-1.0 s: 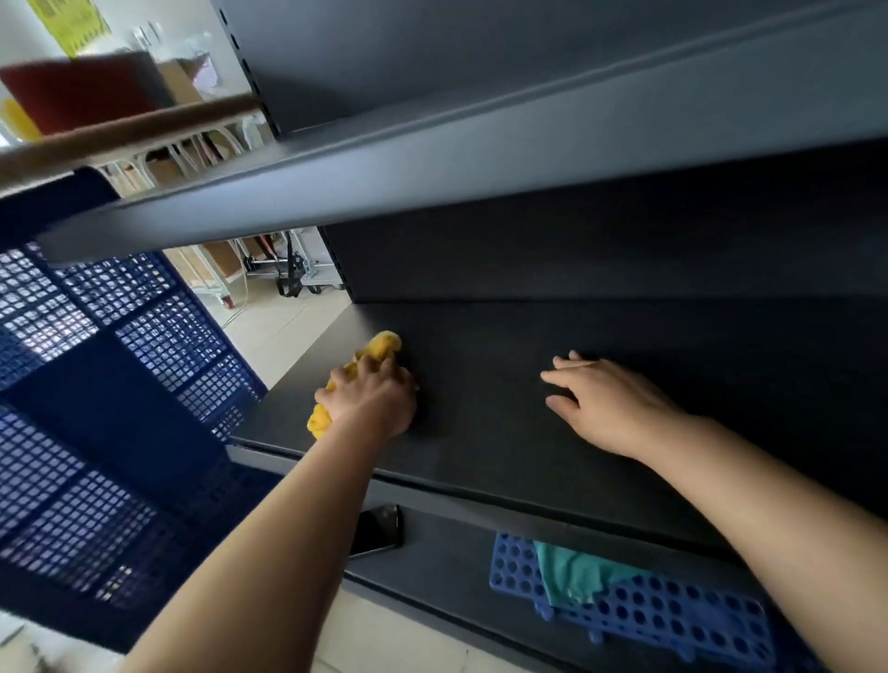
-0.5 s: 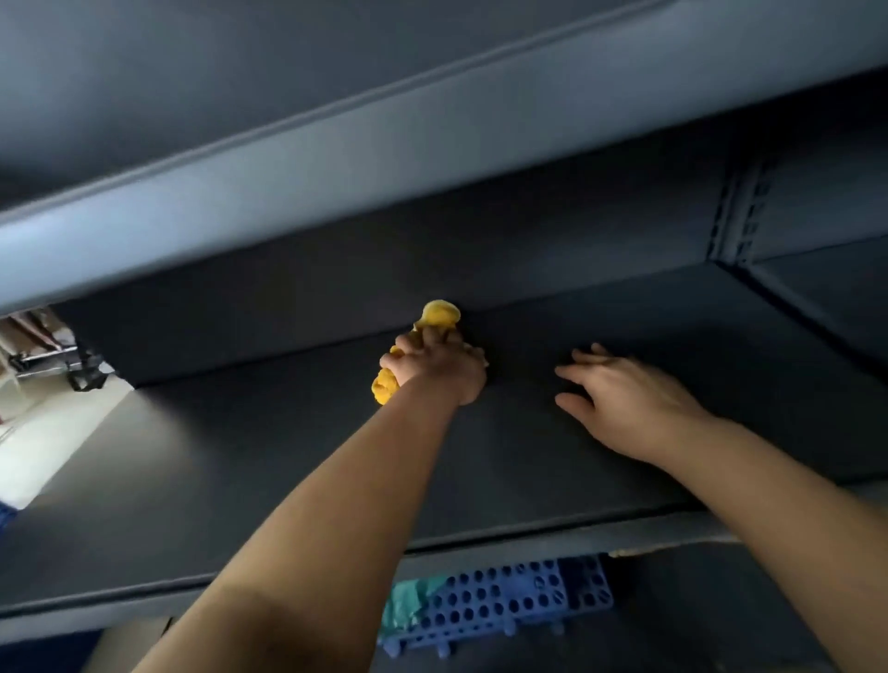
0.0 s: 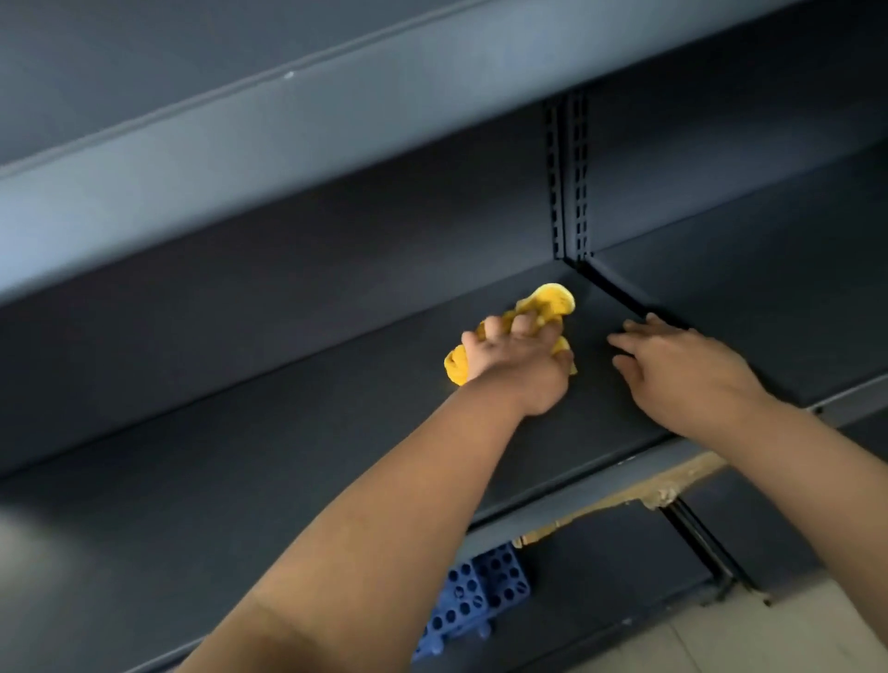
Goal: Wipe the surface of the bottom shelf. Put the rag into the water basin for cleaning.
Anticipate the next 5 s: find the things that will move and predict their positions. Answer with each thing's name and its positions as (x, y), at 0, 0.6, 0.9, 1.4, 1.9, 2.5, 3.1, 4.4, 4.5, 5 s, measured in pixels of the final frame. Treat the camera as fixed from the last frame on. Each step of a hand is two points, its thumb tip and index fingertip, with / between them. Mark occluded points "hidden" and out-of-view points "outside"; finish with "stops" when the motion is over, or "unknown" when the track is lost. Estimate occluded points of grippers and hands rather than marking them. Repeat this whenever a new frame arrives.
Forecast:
yellow rag: (511, 330) (515, 323) (653, 351) outside hidden hidden hidden hidden hidden hidden
left hand: (565, 351)/(557, 326) (560, 330)/(551, 318) (690, 362)/(683, 346) outside unknown
right hand: (616, 352)/(604, 332) (756, 365)/(749, 336) (826, 325)/(806, 304) outside unknown

